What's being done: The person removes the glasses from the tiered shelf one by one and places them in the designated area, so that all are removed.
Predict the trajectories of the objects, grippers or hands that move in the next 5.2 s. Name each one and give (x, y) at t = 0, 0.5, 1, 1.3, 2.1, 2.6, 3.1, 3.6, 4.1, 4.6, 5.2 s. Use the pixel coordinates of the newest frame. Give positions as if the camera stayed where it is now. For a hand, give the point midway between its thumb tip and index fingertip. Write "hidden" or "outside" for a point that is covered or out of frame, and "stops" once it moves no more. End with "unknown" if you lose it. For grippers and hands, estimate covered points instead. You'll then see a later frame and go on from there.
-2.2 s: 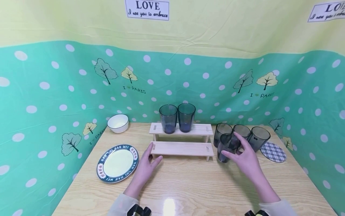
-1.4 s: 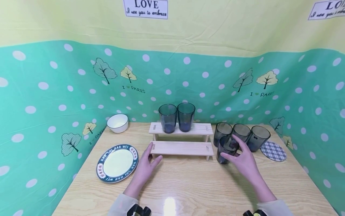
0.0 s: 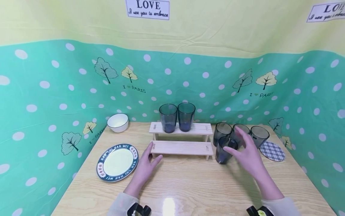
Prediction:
dark blue drinking glass: (186, 117) (186, 117) (186, 117) (186, 117) (186, 117) (186, 117) (190, 117) (198, 118) (208, 124) (220, 128) (240, 133)
right hand: (229, 137) (213, 124) (195, 114) (189, 109) (184, 109) (184, 109) (189, 110) (197, 111) (207, 116) (221, 121) (243, 126)

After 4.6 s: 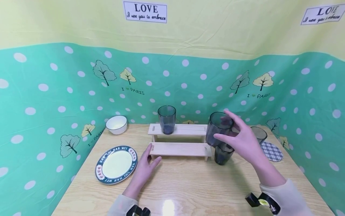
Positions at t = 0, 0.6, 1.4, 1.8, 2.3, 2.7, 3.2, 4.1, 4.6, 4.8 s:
dark blue drinking glass: (218, 128) (237, 134) (251, 141) (250, 146) (245, 150) (243, 151) stops
right hand: (219, 121) (240, 126) (255, 133) (254, 137) (248, 144) (245, 145) (243, 145) (245, 141) (233, 125) (223, 122)

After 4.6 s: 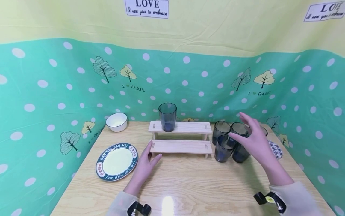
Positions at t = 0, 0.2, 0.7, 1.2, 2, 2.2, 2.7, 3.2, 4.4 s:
dark blue drinking glass: (168, 117) (168, 117) (168, 117) (168, 117) (168, 117) (168, 117) (168, 118) (169, 118) (196, 120)
right hand: (234, 122) (224, 120) (198, 116) (178, 111) (166, 110) (166, 110) (165, 110) (165, 111) (194, 113)

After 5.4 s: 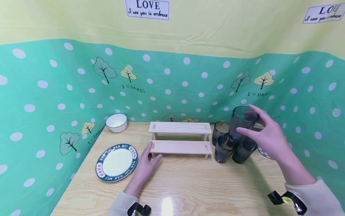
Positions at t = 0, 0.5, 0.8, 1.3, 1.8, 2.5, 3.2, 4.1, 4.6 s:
dark blue drinking glass: (242, 124) (265, 127) (272, 132) (273, 142) (270, 148) (264, 152) stops
right hand: (243, 115) (268, 118) (277, 123) (278, 132) (272, 140) (265, 144) (264, 145) (263, 145) (262, 140)

